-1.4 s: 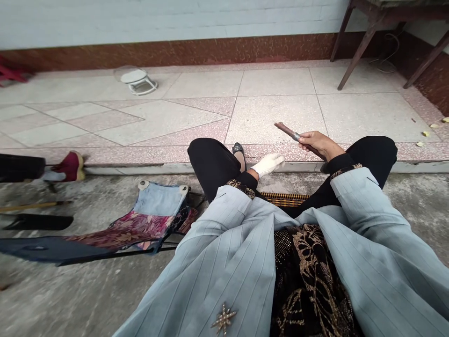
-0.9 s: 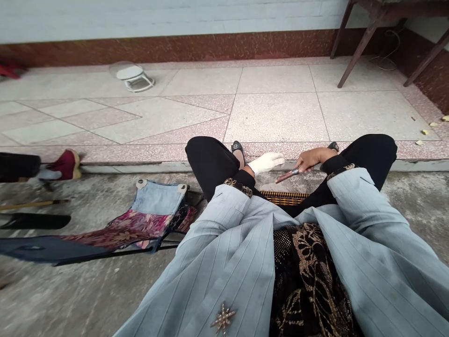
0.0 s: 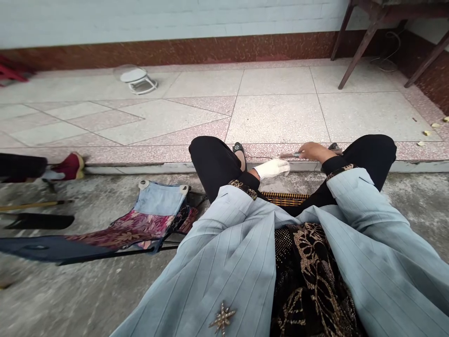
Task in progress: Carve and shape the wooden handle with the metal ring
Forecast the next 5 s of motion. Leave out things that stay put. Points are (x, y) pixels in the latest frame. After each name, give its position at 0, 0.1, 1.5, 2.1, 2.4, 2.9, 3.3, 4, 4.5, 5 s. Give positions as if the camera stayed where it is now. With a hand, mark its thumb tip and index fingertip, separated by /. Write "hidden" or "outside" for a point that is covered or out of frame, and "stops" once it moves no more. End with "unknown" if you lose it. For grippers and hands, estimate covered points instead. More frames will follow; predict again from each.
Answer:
wooden handle with metal ring: (302, 155) (303, 166) (295, 148) (297, 160) (296, 146) (300, 169) (298, 145) (297, 160) (302, 145) (298, 159)
left hand: (292, 168)/(286, 174) (292, 166)/(286, 173) (291, 163)/(287, 171) (289, 159)/(284, 165) (290, 158)/(289, 168) (290, 164)/(285, 169) (290, 162)/(286, 170) (290, 158)/(286, 164) (292, 169)/(289, 174) (285, 149)/(283, 157)
right hand: (299, 160)/(299, 159) (301, 168)/(300, 167) (293, 150)/(287, 146) (297, 164)/(286, 162) (293, 147)/(290, 145) (302, 170)/(296, 170) (293, 145)/(294, 144) (298, 165)/(290, 163) (300, 146)/(299, 142) (300, 161)/(291, 159)

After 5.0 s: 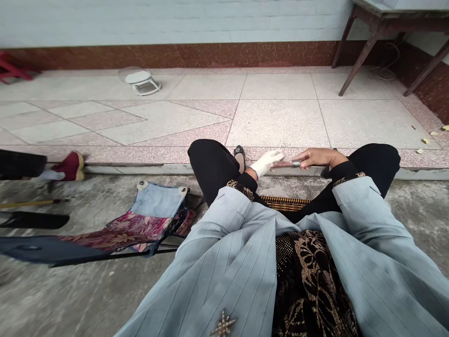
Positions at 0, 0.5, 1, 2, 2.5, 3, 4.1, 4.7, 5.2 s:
wooden handle with metal ring: (299, 164) (302, 151) (298, 155) (303, 145) (302, 175) (305, 147) (303, 170) (299, 153) (298, 171)
left hand: (286, 154)/(284, 162) (293, 171)/(289, 177) (291, 161)/(289, 170) (294, 166)/(290, 174) (292, 167)/(286, 170) unknown
right hand: (301, 166)/(292, 164) (300, 153)/(297, 151) (299, 160)/(290, 156) (299, 148)/(294, 145) (305, 177)/(296, 176) (303, 149)/(300, 145) (305, 173)/(299, 172) (295, 154)/(297, 158) (299, 175)/(292, 174)

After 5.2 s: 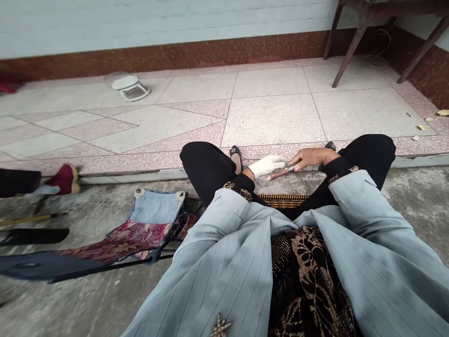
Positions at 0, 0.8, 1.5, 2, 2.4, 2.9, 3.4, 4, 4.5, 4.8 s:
wooden handle with metal ring: (295, 168) (296, 168) (300, 172) (298, 146) (295, 169) (295, 148) (294, 162) (298, 159) (292, 151) (293, 145)
left hand: (286, 164)/(285, 167) (282, 156)/(282, 161) (285, 167)/(282, 169) (289, 169)/(288, 175) (282, 161)/(281, 164) (288, 168)/(287, 174) (285, 163)/(285, 164) (285, 170)/(285, 175) (287, 157)/(287, 162) (267, 134)/(271, 135)
right hand: (295, 171)/(288, 171) (298, 172)/(293, 172) (300, 175)/(297, 175) (294, 147)/(293, 148) (296, 175)/(292, 176) (293, 149)/(292, 147) (295, 166)/(289, 167) (298, 161)/(293, 160) (291, 152)/(282, 147) (293, 145)/(285, 143)

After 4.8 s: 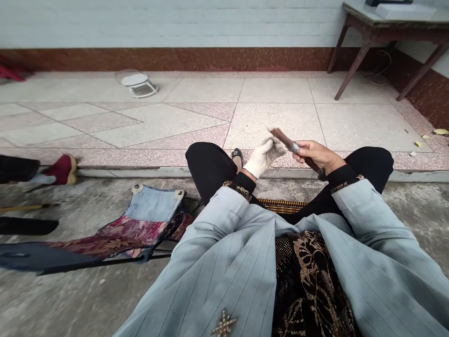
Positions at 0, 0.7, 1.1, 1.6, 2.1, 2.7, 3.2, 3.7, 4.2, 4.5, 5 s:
wooden handle with metal ring: (297, 151) (309, 127) (307, 140) (306, 141) (308, 138) (312, 135) (322, 132) (332, 121) (333, 101) (294, 127) (294, 142)
left hand: (273, 139)/(276, 140) (282, 143)/(287, 148) (276, 147)/(281, 143) (280, 151)/(283, 148) (274, 150)/(277, 141) (285, 157)/(290, 150) (272, 139)/(266, 148) unknown
right hand: (298, 151)/(290, 149) (307, 123)/(305, 122) (307, 131)/(303, 134) (304, 134)/(301, 136) (308, 133)/(303, 135) (314, 127)/(307, 133) (323, 123)/(316, 127) (336, 115)/(324, 119) (334, 95)/(322, 99) (288, 122)/(291, 126) (288, 141)/(291, 142)

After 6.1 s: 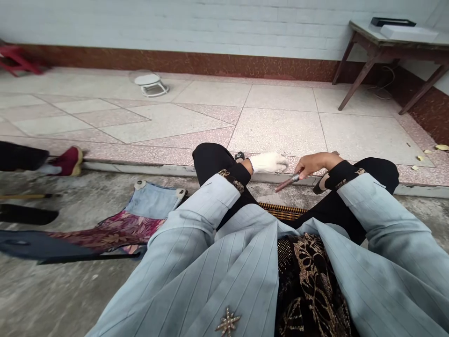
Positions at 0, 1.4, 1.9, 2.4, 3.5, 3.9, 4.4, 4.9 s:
wooden handle with metal ring: (300, 174) (300, 141) (307, 137) (315, 138) (315, 142) (311, 145) (310, 147) (315, 135)
left hand: (281, 155)/(281, 155) (293, 149)/(294, 153) (285, 142)/(293, 146) (278, 137)/(279, 146) (279, 160)/(289, 151) (293, 160)/(298, 154) (286, 148)/(288, 150) (278, 152)/(282, 152)
right hand: (301, 178)/(300, 177) (299, 143)/(295, 142) (299, 141)/(300, 137) (306, 136)/(309, 136) (306, 137)/(310, 138) (301, 140)/(305, 141) (302, 142)/(306, 142) (304, 137)/(307, 136)

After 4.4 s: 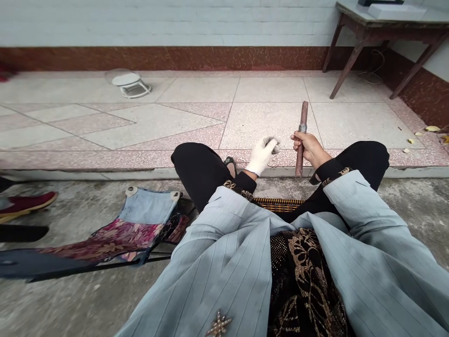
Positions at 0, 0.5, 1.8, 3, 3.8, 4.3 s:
wooden handle with metal ring: (302, 138) (305, 125) (316, 128) (311, 122) (306, 126) (301, 127)
left hand: (277, 140)/(279, 142) (269, 146)/(274, 145) (275, 164)/(275, 165) (265, 160)/(274, 143) (275, 157)/(280, 150) (276, 157)/(281, 155)
right hand: (293, 133)/(296, 133) (295, 128)/(297, 127) (308, 127)/(310, 126) (301, 124)/(303, 124) (297, 127)/(299, 127) (291, 131)/(293, 130)

